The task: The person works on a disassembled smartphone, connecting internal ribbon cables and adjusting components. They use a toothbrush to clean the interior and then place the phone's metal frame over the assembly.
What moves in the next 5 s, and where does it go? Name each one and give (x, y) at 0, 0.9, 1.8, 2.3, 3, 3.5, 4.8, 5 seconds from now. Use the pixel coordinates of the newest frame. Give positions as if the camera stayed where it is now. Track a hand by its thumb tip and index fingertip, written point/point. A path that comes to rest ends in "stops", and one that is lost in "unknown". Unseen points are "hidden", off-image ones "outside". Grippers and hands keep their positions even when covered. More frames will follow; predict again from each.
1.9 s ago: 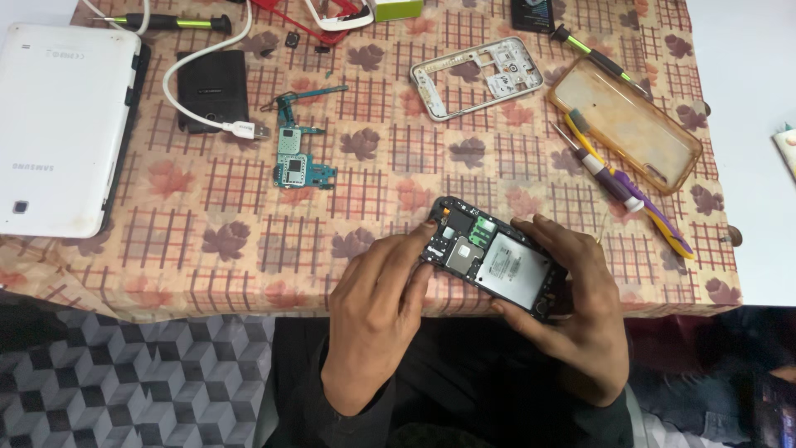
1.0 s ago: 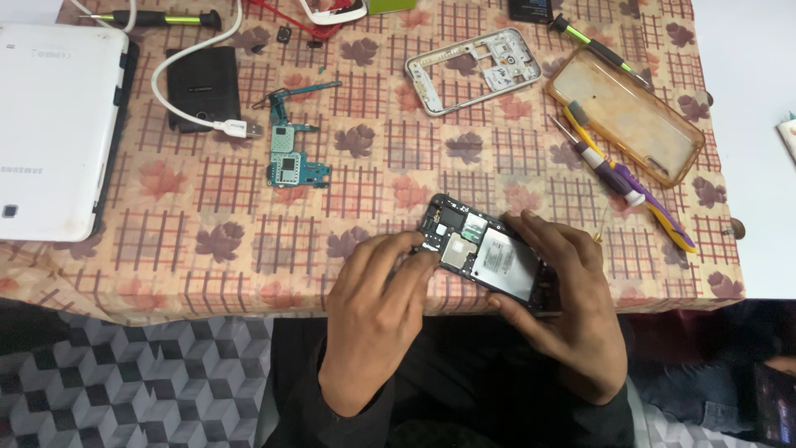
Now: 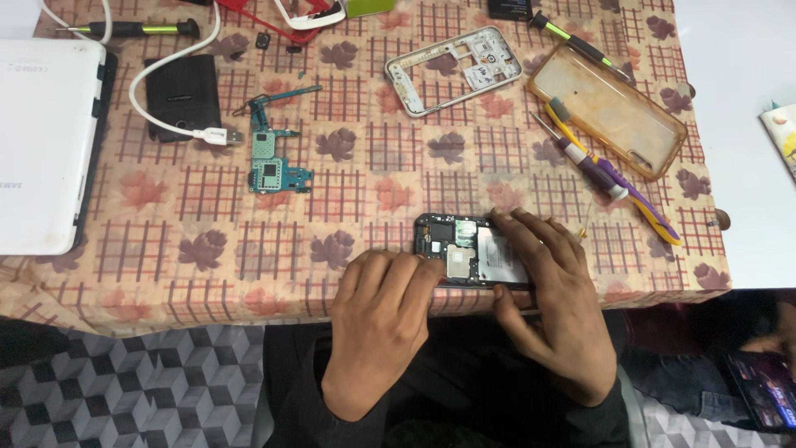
opened black smartphone chassis: (479, 251) (472, 242) (463, 243) (460, 247) (455, 245) (433, 228) (420, 242) (423, 233)
teal main circuit board with metal shields: (274, 165) (274, 165) (274, 165) (274, 165) (274, 165) (274, 165) (295, 159) (320, 155)
left hand: (418, 276)/(433, 267) (424, 268)/(420, 255) (415, 270)/(411, 256) (418, 275)/(416, 259) (419, 289)/(410, 271) (365, 252)/(359, 234) (365, 268)/(361, 242) (373, 266)/(366, 234)
right hand: (498, 292)/(505, 218) (487, 287)/(471, 239) (488, 289)/(467, 211) (487, 305)/(457, 225) (480, 287)/(447, 218) (449, 274)/(432, 202) (310, 175)/(273, 118) (353, 152)/(354, 135)

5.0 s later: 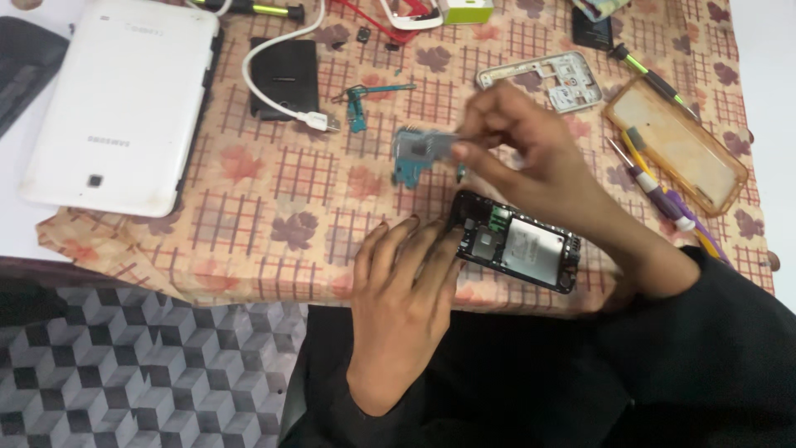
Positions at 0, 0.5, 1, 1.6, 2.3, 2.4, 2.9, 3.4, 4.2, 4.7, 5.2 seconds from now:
teal main circuit board with metal shields: (423, 152) (510, 201) (497, 217) (481, 233) (480, 234) (479, 234) (477, 238) (482, 237) (481, 230) (486, 240) (481, 238)
left hand: (456, 267)/(454, 235) (466, 267)/(471, 250) (471, 263)/(462, 254) (468, 262)/(442, 243) (470, 262)/(442, 231) (469, 262)/(443, 231) (471, 260)/(443, 230) (469, 260)/(446, 234) (459, 258)/(456, 243) (464, 257)/(464, 246) (454, 273)/(465, 245)
right hand: (453, 153)/(460, 137) (544, 183)/(535, 180) (523, 206)/(514, 188) (504, 223)/(490, 183) (505, 221)/(496, 201) (504, 221)/(495, 202) (498, 227)/(489, 204) (489, 259)/(475, 200) (488, 261)/(474, 216) (519, 203)/(504, 191) (509, 213)/(492, 199)

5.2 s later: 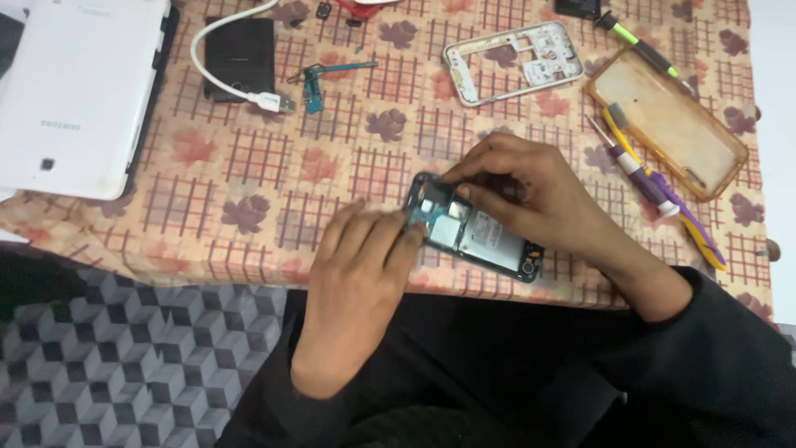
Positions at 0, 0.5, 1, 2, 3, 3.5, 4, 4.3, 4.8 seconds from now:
left hand: (404, 256)/(413, 227) (402, 255)/(414, 234) (399, 246)/(406, 238) (403, 240)/(416, 235) (402, 241)/(417, 231) (401, 249)/(415, 240) (403, 242)/(414, 223) (405, 267)/(417, 238) (384, 234)/(401, 217)
right hand: (466, 194)/(447, 179) (461, 193)/(446, 177) (462, 193)/(444, 178) (454, 198)/(445, 178) (453, 196)/(444, 180) (456, 197)/(441, 178) (453, 199)/(438, 179) (449, 204)/(436, 184) (445, 268)/(434, 174)

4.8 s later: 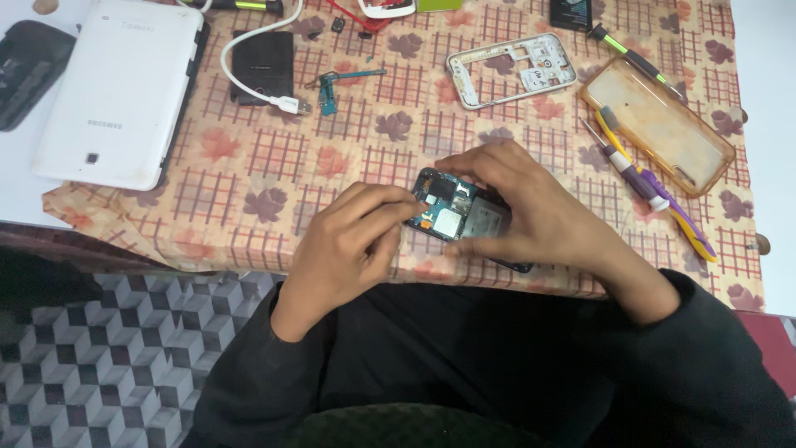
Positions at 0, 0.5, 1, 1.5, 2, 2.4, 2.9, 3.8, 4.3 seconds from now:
opened black smartphone chassis: (473, 219) (512, 236) (513, 227) (520, 232) (514, 226) (478, 217) (502, 216) (517, 222) (517, 222)
teal main circuit board with metal shields: (444, 212) (482, 214) (487, 203) (494, 210) (485, 205) (479, 201) (470, 196) (488, 201) (488, 201)
small teal circuit board with long strip: (331, 87) (331, 87) (331, 87) (331, 87) (331, 87) (336, 92) (468, 82) (683, 246) (664, 241)
metal SIM ejector pin: (313, 82) (313, 82) (313, 82) (313, 82) (313, 82) (313, 82) (313, 82) (313, 82) (452, 181)
left hand: (397, 225)/(413, 208) (490, 240)/(480, 155) (482, 221)/(482, 155) (472, 213)/(485, 166) (465, 209)/(476, 174) (425, 196)/(435, 170) (425, 190)/(432, 167) (442, 191)/(450, 159) (438, 188)/(438, 179)
right hand: (454, 258)/(444, 169) (509, 280)/(550, 202) (515, 286)/(552, 218) (564, 336)/(592, 261) (527, 219)/(527, 181) (355, 80)/(353, 72) (508, 97)/(481, 53) (699, 251)/(709, 247) (685, 245)/(703, 231)

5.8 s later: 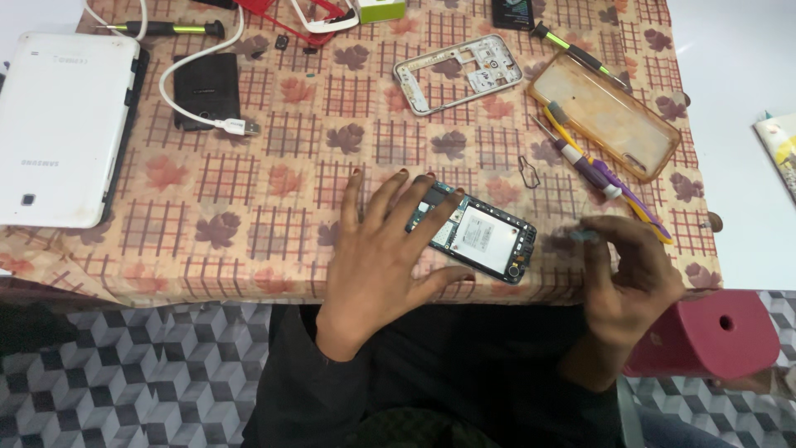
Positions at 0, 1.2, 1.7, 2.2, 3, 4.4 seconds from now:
opened black smartphone chassis: (471, 231) (458, 232) (457, 237) stops
small teal circuit board with long strip: (580, 235) (524, 245) (515, 252) (518, 253) (503, 263) (502, 264)
left hand: (466, 277)/(452, 198) (471, 283)/(460, 247) (481, 302)/(453, 253) (481, 301)/(451, 254) (492, 315)/(456, 250) (504, 313)/(499, 241)
right hand: (589, 234)/(597, 218) (543, 248)/(543, 230) (538, 266)/(534, 238) (538, 262)/(531, 235) (534, 283)/(511, 247) (526, 276)/(504, 243)

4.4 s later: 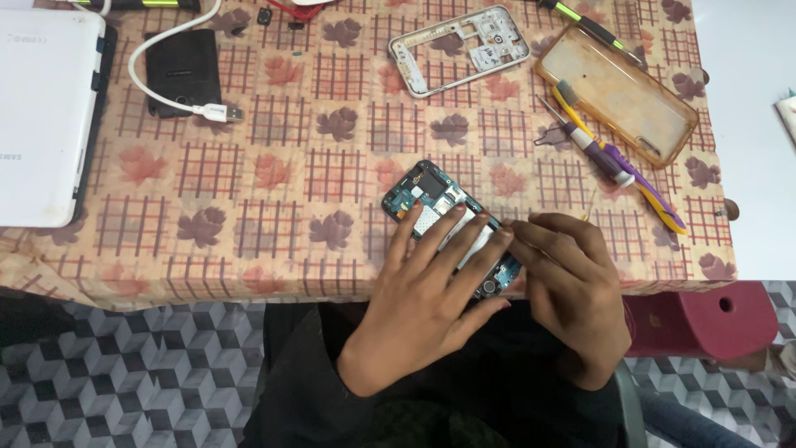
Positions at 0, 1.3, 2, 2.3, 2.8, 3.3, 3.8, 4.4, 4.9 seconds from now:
left hand: (507, 309)/(503, 233) (504, 307)/(486, 258) (504, 309)/(489, 264) (503, 310)/(491, 271) (501, 309)/(495, 270) (504, 304)/(484, 276) (501, 307)/(489, 284) (502, 306)/(486, 288) (500, 307)/(481, 289)
right hand: (531, 269)/(508, 234) (520, 287)/(512, 258) (532, 292)/(513, 262) (547, 296)/(519, 264) (529, 293)/(511, 264) (526, 298)/(507, 267) (520, 300)/(505, 271) (518, 288)/(507, 266) (518, 297)/(501, 272)

